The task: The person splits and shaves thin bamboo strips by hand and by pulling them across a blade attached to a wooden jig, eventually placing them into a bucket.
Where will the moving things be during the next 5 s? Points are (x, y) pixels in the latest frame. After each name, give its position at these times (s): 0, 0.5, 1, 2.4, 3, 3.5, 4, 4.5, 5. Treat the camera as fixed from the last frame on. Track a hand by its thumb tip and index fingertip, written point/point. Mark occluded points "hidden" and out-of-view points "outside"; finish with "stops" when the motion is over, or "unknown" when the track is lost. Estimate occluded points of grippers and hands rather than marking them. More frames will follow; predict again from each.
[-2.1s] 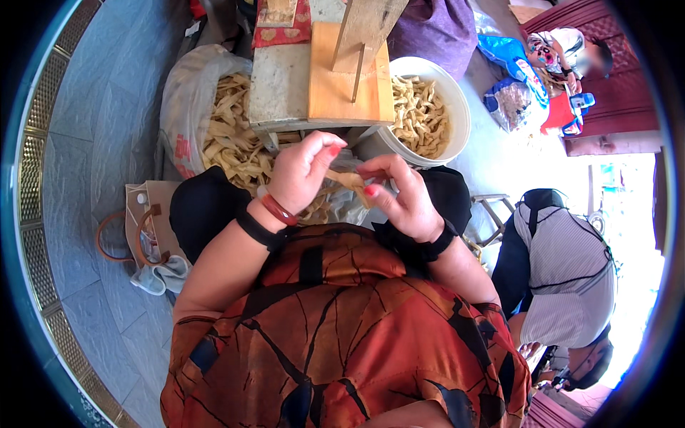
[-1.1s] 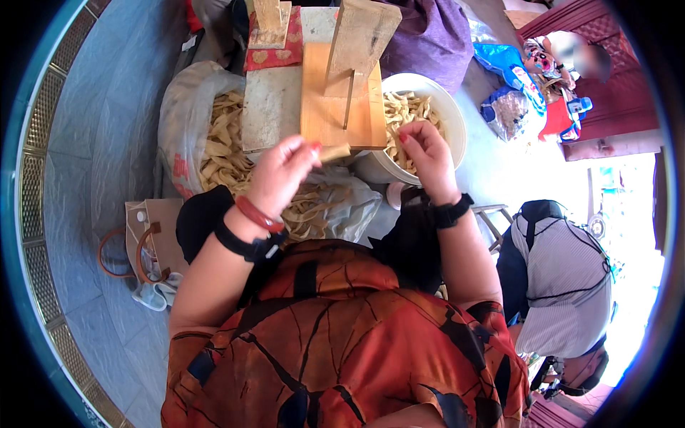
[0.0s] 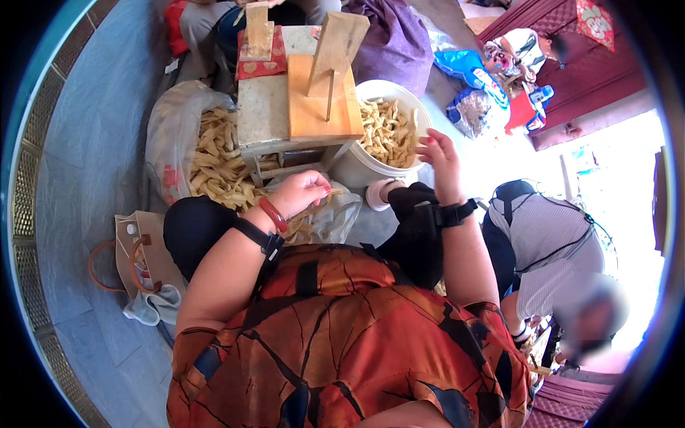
long pale yellow strip: (335, 192) (320, 195) (314, 191) (306, 195) (305, 200) (318, 224) (320, 222) (332, 191) (325, 217)
left hand: (325, 189)/(326, 192) (312, 196)/(308, 195) (308, 191)/(302, 191) (300, 194)/(296, 193) (299, 197)/(293, 199) (315, 212)/(315, 217) (297, 231)/(298, 239) (326, 199)/(338, 183) (323, 225)/(332, 215)
right hand: (428, 145)/(424, 135) (471, 186)/(464, 179) (454, 212)/(452, 210) (430, 243)/(430, 241) (458, 242)/(456, 243) (352, 243)/(342, 231) (358, 219)/(358, 211) (338, 247)/(333, 235) (333, 212)/(334, 208)

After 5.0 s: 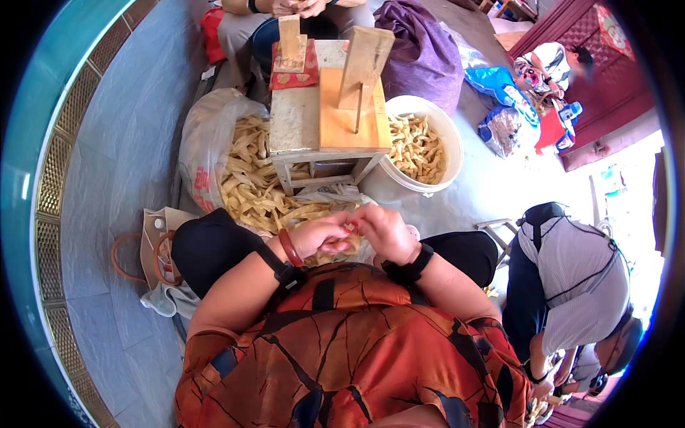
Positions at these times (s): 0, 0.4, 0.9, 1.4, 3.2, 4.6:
long pale yellow strip: (350, 228) (358, 224) (354, 209) (353, 202) (349, 181) (340, 193)
left hand: (347, 235)/(358, 227) (352, 226)/(357, 211) (350, 215)/(356, 208) (346, 204)/(349, 202) (347, 168)/(348, 177) (340, 197)/(340, 189)
right hand: (358, 223)/(359, 219) (361, 208)/(357, 206) (367, 210)/(364, 203) (354, 214)/(357, 211) (372, 175)/(367, 161) (350, 201)/(347, 183)

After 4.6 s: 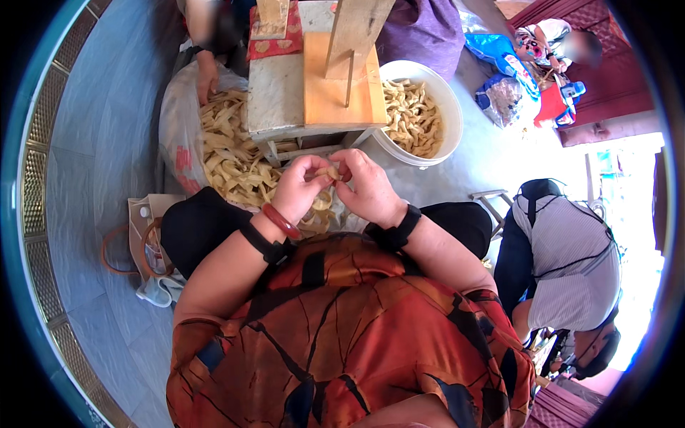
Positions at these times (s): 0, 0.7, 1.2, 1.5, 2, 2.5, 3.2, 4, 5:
long pale yellow strip: (331, 172) (341, 170) (330, 185) (339, 168) (334, 102) (351, 166) (348, 181) (333, 171) (339, 169)
left hand: (331, 176)/(331, 166) (331, 170)/(334, 168) (332, 162)/(332, 158) (321, 167)/(318, 167) (326, 101)/(317, 106) (328, 177)/(328, 183) (349, 193)/(353, 172) (334, 175)/(338, 165) (325, 161)/(324, 171)
right hand: (343, 181)/(339, 162) (341, 180)/(347, 186) (341, 200)/(345, 195) (367, 170)/(368, 164) (387, 93)/(388, 87) (388, 161)/(386, 157) (353, 166)/(351, 166) (345, 183)/(342, 175) (370, 172)/(371, 163)

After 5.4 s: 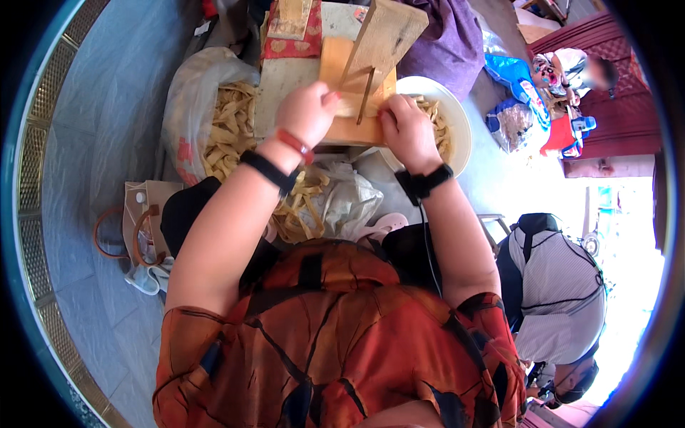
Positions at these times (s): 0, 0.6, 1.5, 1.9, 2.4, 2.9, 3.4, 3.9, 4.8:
long pale yellow strip: (348, 108) (323, 164) (342, 195) (335, 182) (332, 193) (334, 201) (359, 114) (340, 191) (348, 208)
left hand: (334, 95)/(323, 103) (313, 175)/(326, 180) (336, 197)/(343, 184) (332, 190)/(337, 185) (327, 170)/(333, 174) (338, 175)/(341, 177) (345, 107)/(340, 120) (346, 168)/(344, 188) (340, 208)/(347, 190)
right hand: (392, 112)/(392, 107) (373, 195)/(363, 184) (348, 195)/(346, 185) (350, 197)/(347, 187) (341, 209)/(351, 209) (351, 215)/(357, 211) (391, 124)/(389, 119) (367, 182)/(362, 170) (352, 191)/(344, 189)

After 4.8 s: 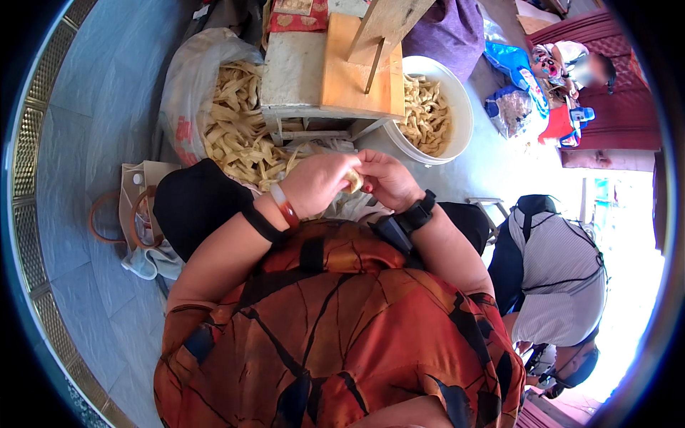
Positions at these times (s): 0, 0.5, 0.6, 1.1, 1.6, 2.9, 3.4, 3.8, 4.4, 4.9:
long pale yellow strip: (353, 180) (346, 160) (349, 162) (331, 173) (352, 167) (343, 150) (352, 182) (354, 166) (344, 162) (335, 167)
left hand: (345, 180)/(353, 161) (346, 167)/(350, 162) (344, 166)/(350, 161) (328, 134)/(331, 139) (350, 147)/(350, 154) (339, 153)/(349, 144) (347, 187)/(351, 169) (346, 169)/(346, 160) (337, 163)/(343, 158) (325, 135)/(328, 142)
right hand: (357, 163)/(349, 162) (364, 172)/(363, 166) (361, 174)/(361, 168) (351, 193)/(355, 194) (372, 175)/(378, 171) (353, 192)/(347, 179) (357, 167)/(354, 169) (359, 171)/(358, 157) (347, 175)/(352, 163) (356, 179)/(360, 183)

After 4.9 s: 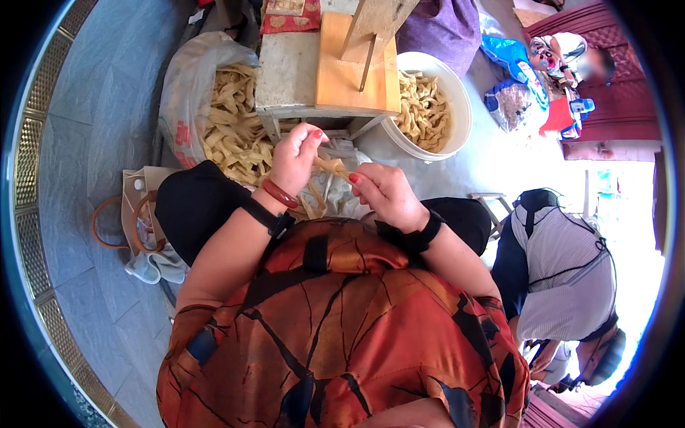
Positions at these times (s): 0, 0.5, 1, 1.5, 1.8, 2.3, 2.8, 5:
long pale yellow strip: (333, 167) (346, 162) (357, 76) (351, 85) (339, 78) (360, 156) (343, 180) (357, 143)
left hand: (323, 136)/(326, 142) (340, 138)/(341, 146) (345, 67)/(336, 73) (335, 76)/(328, 78) (335, 65)/(325, 68) (343, 157)/(340, 170) (349, 181)/(354, 172) (341, 132)/(340, 138)
right hand: (354, 178)/(358, 183) (369, 171)/(375, 164) (387, 79)/(387, 77) (375, 102)/(383, 91) (404, 79)/(405, 70) (389, 154)/(387, 146) (360, 181)/(353, 173) (383, 152)/(390, 146)

